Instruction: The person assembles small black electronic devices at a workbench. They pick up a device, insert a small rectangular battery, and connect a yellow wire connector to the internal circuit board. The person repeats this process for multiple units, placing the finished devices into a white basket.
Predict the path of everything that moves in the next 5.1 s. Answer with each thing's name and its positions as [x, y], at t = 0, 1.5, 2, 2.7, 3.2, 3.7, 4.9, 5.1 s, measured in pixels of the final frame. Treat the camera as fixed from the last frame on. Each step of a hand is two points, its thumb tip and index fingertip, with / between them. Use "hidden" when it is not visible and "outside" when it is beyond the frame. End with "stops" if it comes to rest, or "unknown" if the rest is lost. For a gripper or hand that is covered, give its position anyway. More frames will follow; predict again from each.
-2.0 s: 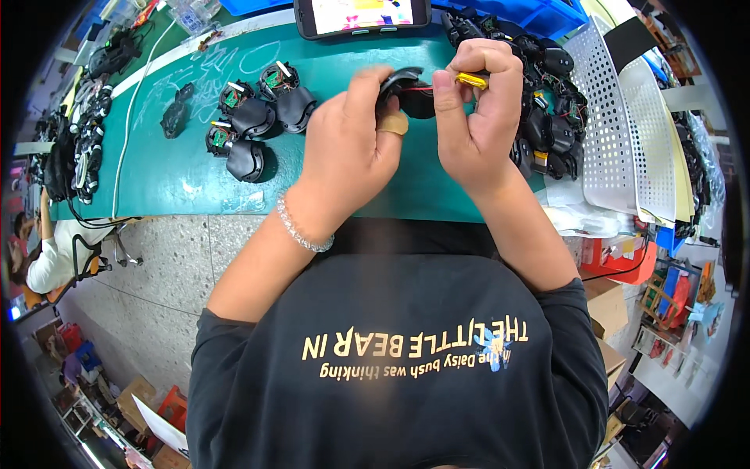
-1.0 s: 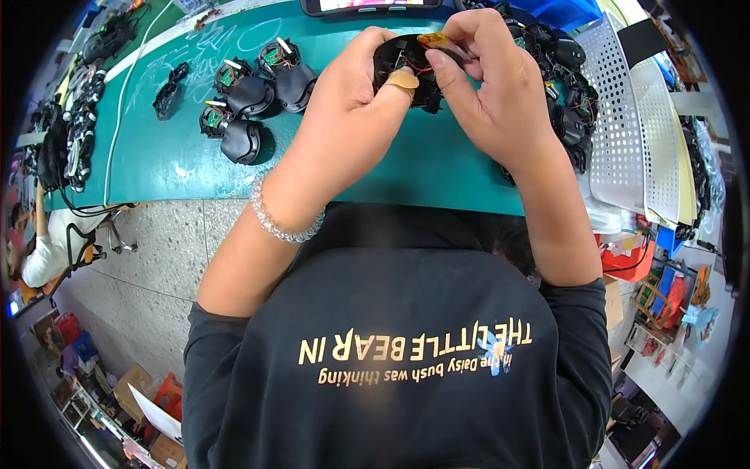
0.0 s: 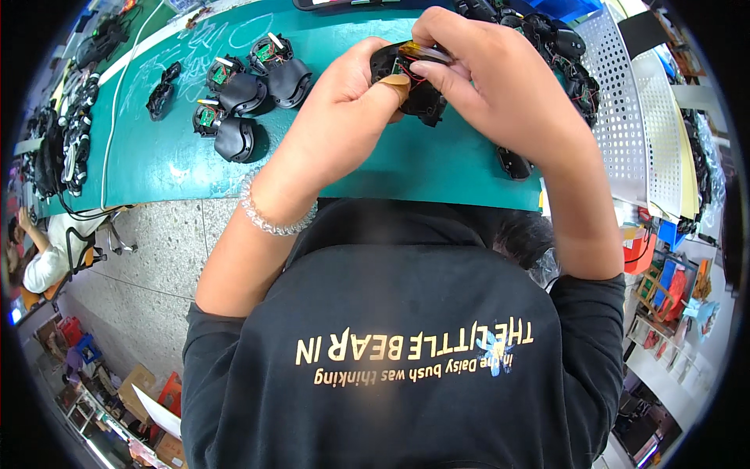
black electronic device with open casing: [410, 80] [396, 93] [374, 105] [384, 133] [369, 110] [394, 70] [292, 65] [292, 65]
small silver battery with yellow tape: [424, 53] [401, 70] [387, 91] [400, 125] [377, 105] [412, 49] [260, 52] [260, 52]
left hand: [406, 79]/[417, 60] [382, 105]/[392, 88] [370, 113]/[374, 102] [381, 145]/[392, 128] [372, 125]/[376, 115] [273, 135]/[259, 103] [286, 141]/[277, 117] [329, 133]/[331, 108]
right hand: [427, 60]/[438, 45] [422, 92]/[431, 79] [400, 100]/[417, 73] [392, 152]/[408, 127] [374, 125]/[387, 104] [394, 68]/[394, 62] [530, 43]/[533, 22] [540, 38]/[542, 32]

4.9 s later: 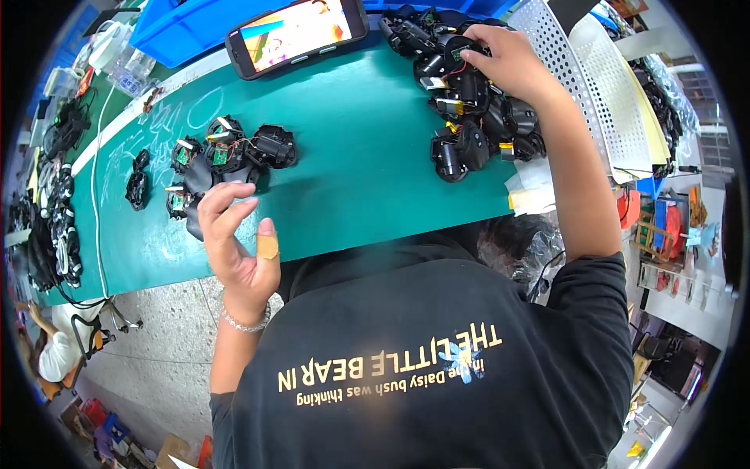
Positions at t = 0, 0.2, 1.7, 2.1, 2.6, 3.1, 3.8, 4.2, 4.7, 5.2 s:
black electronic device with open casing: [466, 56] [471, 49] [391, 141] [375, 147] [376, 130] [367, 117] [395, 132] [376, 151] [395, 152] [385, 155]
small silver battery with yellow tape: hidden hidden [337, 136] [343, 134] [336, 134] [308, 121] [356, 142] [353, 136] [374, 128] [365, 127]
left hand: [264, 217]/[251, 200] [301, 204]/[297, 183] [354, 138]/[368, 134] [361, 138]/[372, 143] [345, 135]/[345, 118] [314, 117]/[342, 100] [372, 147]/[395, 137] [373, 144]/[379, 151] [378, 137]/[391, 141] [374, 133]/[384, 141]
right hand: [466, 54]/[465, 30] [475, 47]/[475, 39] [387, 127]/[382, 116] [384, 146]/[368, 100] [375, 168]/[381, 136] [381, 151]/[385, 108] [395, 130]/[392, 126] [466, 129]/[465, 104] [568, 110]/[560, 94] [591, 102]/[583, 81]

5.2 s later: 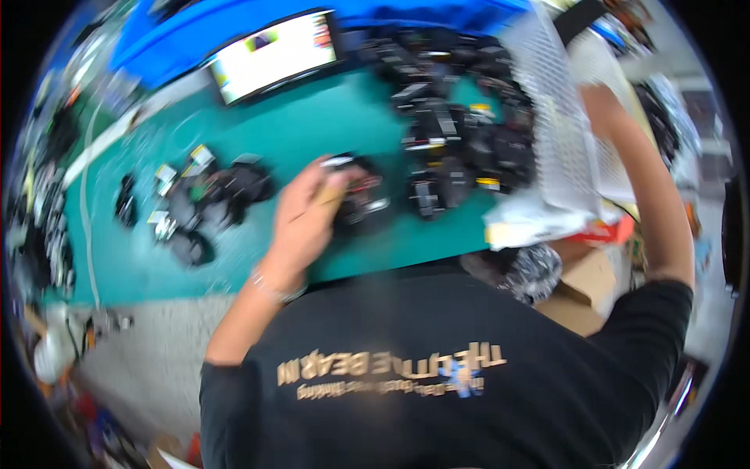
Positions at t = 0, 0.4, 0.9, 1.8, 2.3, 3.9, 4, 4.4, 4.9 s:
black electronic device with open casing: [359, 192] [347, 192] [357, 187] [363, 186] [361, 184] [344, 176] [342, 176] [343, 173] [352, 182]
small silver battery with yellow tape: [339, 163] [314, 166] [335, 164] [347, 160] [342, 154] [331, 179] [331, 179] [338, 195] [349, 194]
black foam adhesive strip: hidden hidden hidden hidden hidden [335, 187] [334, 187] [342, 201] [352, 201]
left hand: [346, 172]/[359, 176] [317, 172]/[329, 171] [341, 172]/[354, 178] [349, 172]/[363, 178] [344, 165]/[361, 167] [334, 190]/[344, 170] [335, 190]/[344, 170] [336, 203]/[346, 173] [345, 201]/[353, 181]
right hand: [588, 123]/[580, 101] [564, 129]/[562, 103] [559, 114]/[556, 111] [590, 88]/[585, 86] [645, 63]/[635, 48] [340, 186]/[348, 170] [339, 187]/[348, 170] [327, 208]/[339, 179] [334, 211]/[347, 184]

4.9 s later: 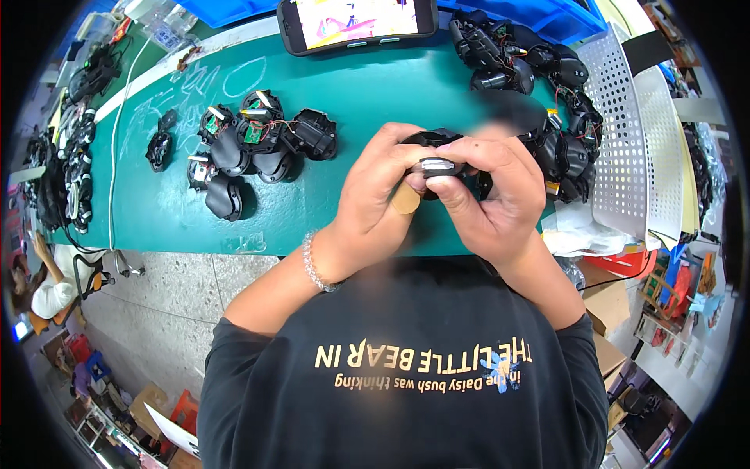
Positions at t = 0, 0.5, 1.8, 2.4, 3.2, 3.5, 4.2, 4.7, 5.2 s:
black electronic device with open casing: [438, 155] [429, 157] [433, 165] [433, 172] [411, 169] [404, 167] [391, 169] [385, 165] [398, 180]
small silver battery with yellow tape: [437, 165] [429, 149] [426, 213] [434, 217] [421, 160] [405, 146] [385, 150] [371, 136] [382, 133]
black foam adhesive strip: [445, 172] [452, 155] [442, 199] [438, 209] [428, 166] [410, 150] [390, 153] [377, 139] [391, 134]
left hand: [426, 173]/[440, 154] [426, 165]/[432, 151] [436, 195]/[445, 177] [431, 204]/[436, 185] [417, 173]/[419, 161] [399, 162]/[403, 158] [378, 168]/[389, 159] [361, 149]/[376, 152] [376, 153]/[393, 156]
right hand: [423, 179]/[443, 153] [422, 169]/[453, 129] [426, 229]/[451, 185] [425, 230]/[437, 187] [436, 172]/[432, 149] [374, 463]/outside outside outside [496, 284]/[500, 267]

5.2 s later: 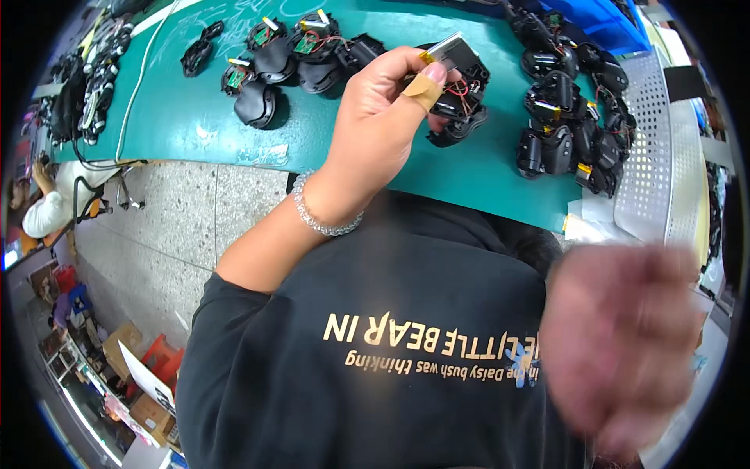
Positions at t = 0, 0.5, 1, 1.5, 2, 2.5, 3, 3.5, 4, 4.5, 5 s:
black electronic device with open casing: [455, 100] [450, 105] [454, 113] [454, 111] [446, 91] [439, 90] [440, 93] [445, 93] [452, 96] [451, 99] [459, 107]
small silver battery with yellow tape: [449, 52] [499, 90] [504, 75] [494, 79] [474, 56] [469, 66] [458, 70] [461, 67] [458, 63] [456, 68] [468, 79]
left hand: [440, 67]/[453, 78] [451, 107]/[453, 103] [461, 127]/[457, 118] [465, 119]/[458, 111] [452, 97]/[445, 84] [449, 102]/[428, 57] [450, 106]/[430, 57] [451, 106]/[443, 58] [451, 100]/[445, 63] [445, 97]/[444, 65] [463, 106]/[455, 77]
right hand: [562, 184]/[580, 141] [496, 96]/[502, 80] [482, 76]/[489, 65] [466, 77]/[484, 67] [458, 66]/[477, 52] [459, 78]/[471, 61] [456, 80]/[470, 69] [465, 75]/[480, 71] [473, 73]/[484, 71] [470, 74]/[477, 71] [476, 89]/[487, 82]

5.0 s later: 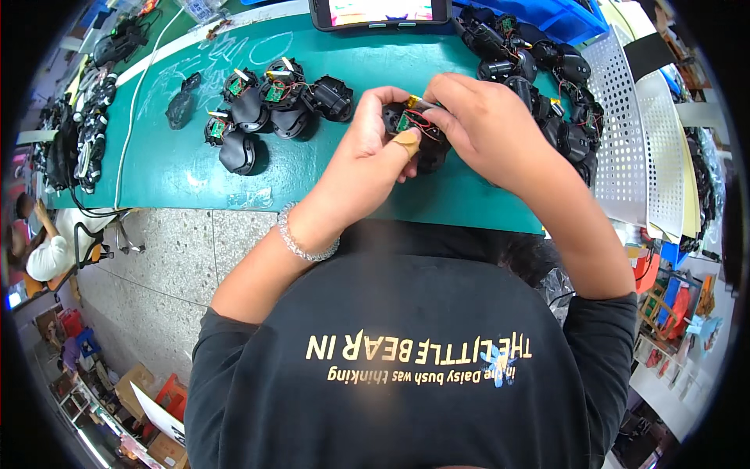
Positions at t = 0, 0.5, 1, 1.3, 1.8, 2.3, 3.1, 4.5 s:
black electronic device with open casing: [418, 132] [427, 140] [426, 144] [423, 152] [417, 130] [416, 143] [412, 146] [454, 126]
small silver battery with yellow tape: [423, 104] [432, 112] [429, 121] [427, 126] [421, 98] [423, 114] [422, 127] [476, 97]
left hand: [420, 133]/[412, 104] [430, 141]/[423, 104] [417, 146]/[421, 113] [413, 155]/[414, 122] [409, 137]/[407, 90] [404, 163]/[405, 100] [419, 138]/[419, 112] [261, 172]/[248, 145]
right hand: [432, 113]/[441, 104] [451, 125]/[457, 109] [454, 135]/[450, 122] [446, 141]/[444, 129] [435, 98]/[425, 131] [438, 112]/[446, 146] [429, 136]/[435, 136] [467, 102]/[449, 103]

